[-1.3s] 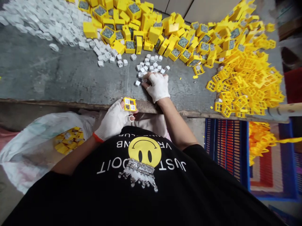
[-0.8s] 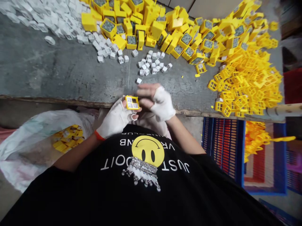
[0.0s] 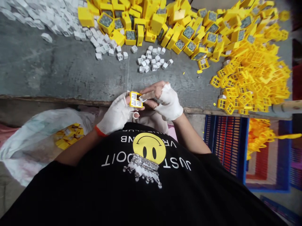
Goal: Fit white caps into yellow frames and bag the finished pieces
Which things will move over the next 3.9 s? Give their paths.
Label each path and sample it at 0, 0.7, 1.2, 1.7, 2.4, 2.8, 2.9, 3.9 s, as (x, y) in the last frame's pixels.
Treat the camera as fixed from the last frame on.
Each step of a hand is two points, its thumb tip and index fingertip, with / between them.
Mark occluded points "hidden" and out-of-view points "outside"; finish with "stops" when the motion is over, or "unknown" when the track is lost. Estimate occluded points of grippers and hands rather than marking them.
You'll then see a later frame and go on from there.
yellow four-slot frame: (136, 100) (135, 98) (133, 97) (142, 102) (136, 104) (138, 107) (137, 106) (126, 115)
yellow block housing: hidden hidden (175, 44) (168, 88) (170, 84) (152, 103) (148, 106) (135, 111)
small white cap: (141, 99) (138, 95) (136, 95) (145, 99) (139, 102) hidden hidden hidden
left hand: (133, 93)/(135, 95) (134, 91)/(135, 92) (131, 93)/(128, 91) (141, 99)/(140, 96) (133, 100)/(133, 99) (135, 102)/(138, 98) (136, 103)/(139, 97) (136, 117)/(133, 107)
right hand: (141, 101)/(139, 99) (157, 82)/(149, 78) (168, 54)/(174, 38) (174, 95)/(171, 78) (166, 89)/(169, 76) (147, 114)/(147, 92) (144, 117)/(143, 93) (134, 118)/(134, 105)

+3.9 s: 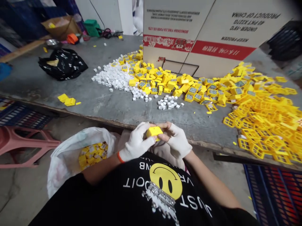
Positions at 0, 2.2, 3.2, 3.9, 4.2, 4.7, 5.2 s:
yellow four-slot frame: hidden (172, 124) (166, 128) (157, 121) (157, 119) (165, 121) (158, 121)
small white cap: hidden hidden (170, 129) (154, 120) hidden hidden hidden
small white cap: hidden hidden hidden (174, 108) (174, 112) (168, 125) (158, 123)
left hand: (155, 136)/(154, 129) (169, 117)/(172, 121) (165, 124)/(164, 123) (156, 116)/(155, 119) (156, 115)/(155, 116) (164, 125)/(162, 118) (156, 118)/(155, 119)
right hand: (155, 135)/(155, 128) (172, 132)/(171, 118) (172, 127)/(170, 126) (177, 108)/(179, 106) (171, 113)/(174, 113) (166, 128)/(166, 127) (187, 109)/(182, 105)

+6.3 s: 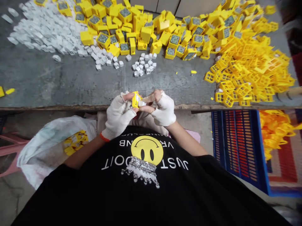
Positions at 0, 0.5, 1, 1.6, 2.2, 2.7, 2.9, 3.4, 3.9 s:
yellow four-slot frame: (136, 100) (135, 100) (130, 94) (135, 101) (139, 109) (136, 101) (131, 100) (136, 103) (135, 109)
yellow block housing: (156, 47) (156, 47) (156, 47) (156, 47) (156, 47) (154, 48) (163, 55) (158, 87) (144, 107)
left hand: (136, 108)/(131, 97) (135, 103)/(131, 95) (129, 96)/(126, 90) (131, 91)/(138, 98) (140, 103)/(142, 106) (134, 96)/(136, 95) (128, 96)/(132, 95) (132, 97)/(135, 95) (138, 105)/(140, 101)
right hand: (136, 111)/(138, 104) (140, 104)/(137, 106) (138, 97)/(135, 100) (140, 90)/(138, 93) (132, 104)/(132, 101) (161, 49)/(157, 40) (166, 57)/(162, 53) (153, 94)/(152, 80) (139, 118)/(133, 99)

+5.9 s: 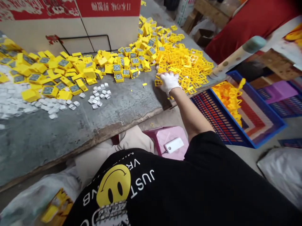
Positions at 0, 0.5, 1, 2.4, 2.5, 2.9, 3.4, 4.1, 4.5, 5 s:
yellow four-slot frame: (159, 82) (138, 84) (86, 136) (96, 162) (98, 160) (102, 155) (102, 149) (100, 150) (100, 145) (101, 146)
small white cap: hidden hidden hidden (116, 113) (116, 113) (114, 124) (98, 149) (97, 149) (96, 145) (97, 145)
small white cap: hidden hidden hidden hidden hidden hidden hidden hidden (111, 118) (117, 117)
bunch of white caps: (100, 95) (100, 95) hidden (99, 115) stops
right hand: (156, 86)/(154, 79) (134, 91)/(133, 81) unknown

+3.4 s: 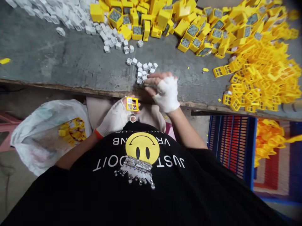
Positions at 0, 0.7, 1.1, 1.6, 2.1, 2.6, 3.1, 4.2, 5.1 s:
yellow four-slot frame: (132, 104) (131, 103) (132, 99) (132, 100) (137, 99) (138, 106) (130, 99) (130, 96) (132, 98)
yellow block housing: (184, 45) (184, 45) (184, 45) (184, 45) (184, 45) (184, 45) (184, 45) (187, 27) (169, 70)
small white cap: (130, 101) (129, 100) (130, 97) (130, 97) (135, 96) (131, 96) (127, 96) (128, 92) (130, 95)
small white cap: hidden (131, 107) (130, 102) (130, 103) (134, 102) (131, 102) (127, 102) (128, 98) (130, 100)
small white cap: hidden hidden (149, 82) (156, 84) (152, 92) (140, 108) (133, 103) (133, 98) (135, 102)
small white cap: hidden hidden hidden hidden (147, 82) (147, 82) (145, 84) (133, 93) (136, 95)
left hand: (127, 98)/(134, 98) (128, 96)/(130, 94) (128, 92)/(133, 93) (128, 94)/(132, 93) (132, 92)/(137, 91) (135, 97)/(143, 100) (125, 91)/(130, 92) (128, 90)/(128, 91) (130, 90)/(132, 91)
right hand: (139, 91)/(137, 87) (135, 108)/(128, 107) (151, 85)/(151, 80) (167, 88)/(161, 76) (150, 94)/(148, 94) (144, 112)/(137, 112) (144, 84)/(146, 83) (176, 43)/(186, 35) (165, 77)/(169, 66)

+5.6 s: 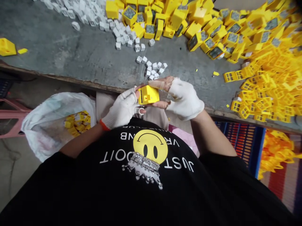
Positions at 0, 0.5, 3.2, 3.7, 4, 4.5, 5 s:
yellow four-slot frame: (230, 77) (230, 77) (222, 77) (225, 76) (207, 73) (135, 95) (140, 96)
small white cap: hidden hidden hidden hidden hidden (165, 63) (143, 94)
right hand: (148, 106)/(143, 85) (149, 107)/(144, 88) (220, 84)/(220, 80) (222, 82)/(226, 83) (201, 81)/(199, 83) (166, 74)/(160, 68) (148, 94)/(143, 94)

